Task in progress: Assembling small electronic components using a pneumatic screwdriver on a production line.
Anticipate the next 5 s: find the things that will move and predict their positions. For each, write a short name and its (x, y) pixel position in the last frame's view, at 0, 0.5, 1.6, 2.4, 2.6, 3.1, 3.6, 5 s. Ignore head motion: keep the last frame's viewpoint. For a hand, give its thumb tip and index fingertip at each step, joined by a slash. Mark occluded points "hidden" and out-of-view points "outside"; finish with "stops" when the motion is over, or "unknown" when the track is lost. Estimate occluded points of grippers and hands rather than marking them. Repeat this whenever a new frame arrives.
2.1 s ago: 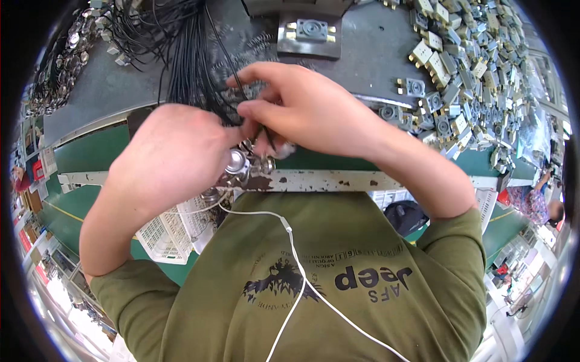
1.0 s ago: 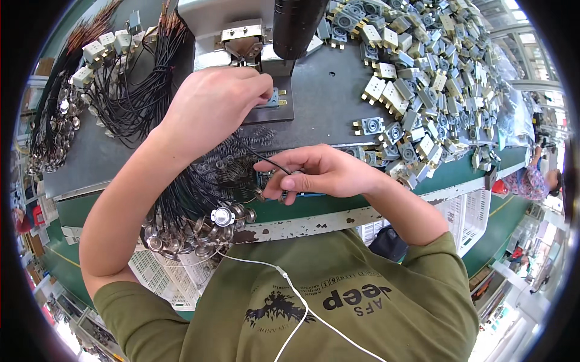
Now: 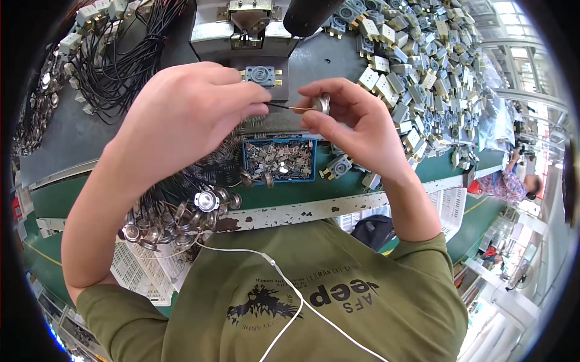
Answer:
black powered screwdriver: (313, 14) (313, 14) (313, 14) (313, 14) (313, 14) outside outside outside
round metal sensor with black wire: (321, 104) (284, 83) (264, 122) (262, 75) stops
left hand: (251, 114)/(250, 102) (231, 106)/(229, 93) (248, 129)/(232, 111) (247, 87)/(261, 66) (250, 86)/(262, 66) (252, 86)/(264, 66) (253, 89)/(267, 67) (251, 86)/(262, 65)
right hand: (309, 119)/(301, 87) (294, 88)/(279, 72) (269, 132)/(258, 105) (416, 11)/outside outside unknown

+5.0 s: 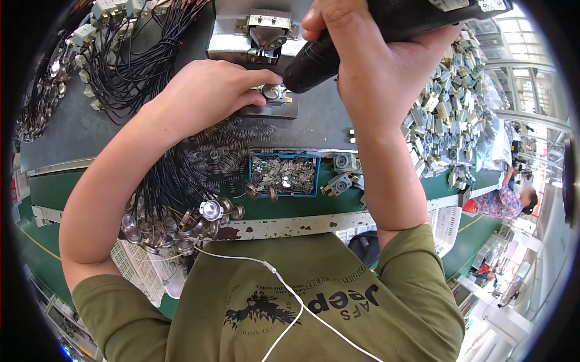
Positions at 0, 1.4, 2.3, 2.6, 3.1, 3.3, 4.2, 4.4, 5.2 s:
black powered screwdriver: (390, 18) (343, 73) outside outside outside (269, 13) outside (263, 59) (309, 7)
left hand: (261, 100)/(272, 80) (285, 173)/(287, 171) (291, 182)/(293, 172) (285, 178)/(294, 171) (258, 119)/(258, 114) (252, 99)/(246, 95) (247, 103)/(246, 98) (249, 101)/(245, 96) (261, 103)/(248, 85)
right hand: outside (390, 12)/(411, 8) unknown

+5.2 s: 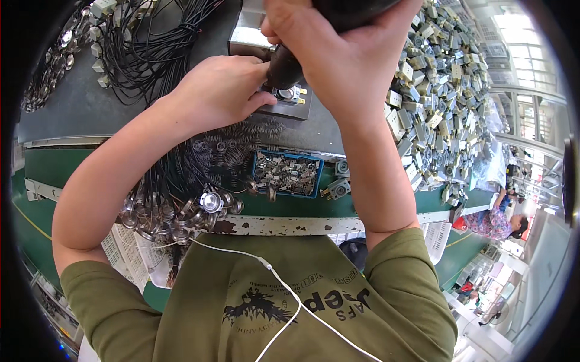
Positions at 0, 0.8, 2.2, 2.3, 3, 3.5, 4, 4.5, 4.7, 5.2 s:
black powered screwdriver: (335, 14) (441, 22) (343, 31) stops
grey plug housing with brass prongs: hidden hidden (382, 107) (381, 106) (294, 90) (279, 84) (286, 90) stops
left hand: (270, 100)/(259, 81) (272, 115)/(285, 99) (233, 77)/(231, 69) (234, 76)/(229, 67) (178, 64)/(188, 46) (173, 151)/(178, 137) (177, 188)/(183, 180) (190, 196)/(202, 186) (196, 195)/(205, 184) (195, 197)/(199, 193)

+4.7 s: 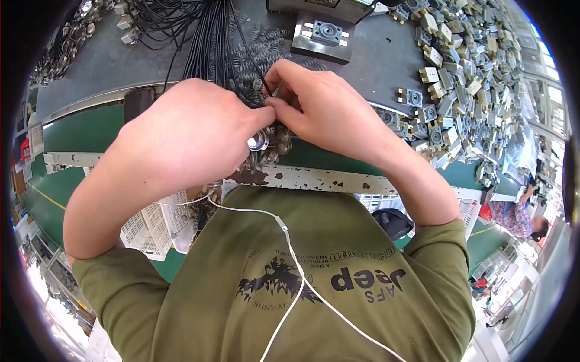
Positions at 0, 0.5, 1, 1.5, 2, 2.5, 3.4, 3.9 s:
round metal sensor with black wire: hidden hidden (277, 124) (275, 131) (282, 130) (278, 135) (326, 119) (333, 123)
left hand: (227, 136)/(237, 127) (226, 137)/(230, 136) (222, 135)/(217, 134) (217, 151)/(216, 151) (217, 146)/(217, 143) (223, 147)/(239, 132) (322, 35)/(317, 21) (322, 34)/(319, 25)
right hand: (272, 104)/(273, 89) (264, 104)/(262, 91) (269, 101)/(274, 87) (274, 99)/(276, 86) (280, 88)/(270, 81) (280, 107)/(261, 61) (327, 104)/(311, 83) (319, 118)/(304, 89)

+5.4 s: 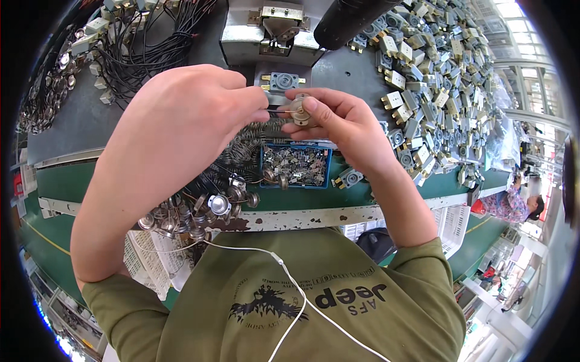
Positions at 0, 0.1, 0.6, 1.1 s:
round metal sensor with black wire: (302, 110) (299, 113) (307, 118) (294, 135)
left hand: (248, 120)/(245, 106) (250, 121)/(247, 107) (254, 121)/(254, 113) (270, 140)/(262, 118)
right hand: (307, 99)/(289, 88) (303, 102)/(287, 98) (314, 115)/(301, 113) (297, 139)/(284, 112)

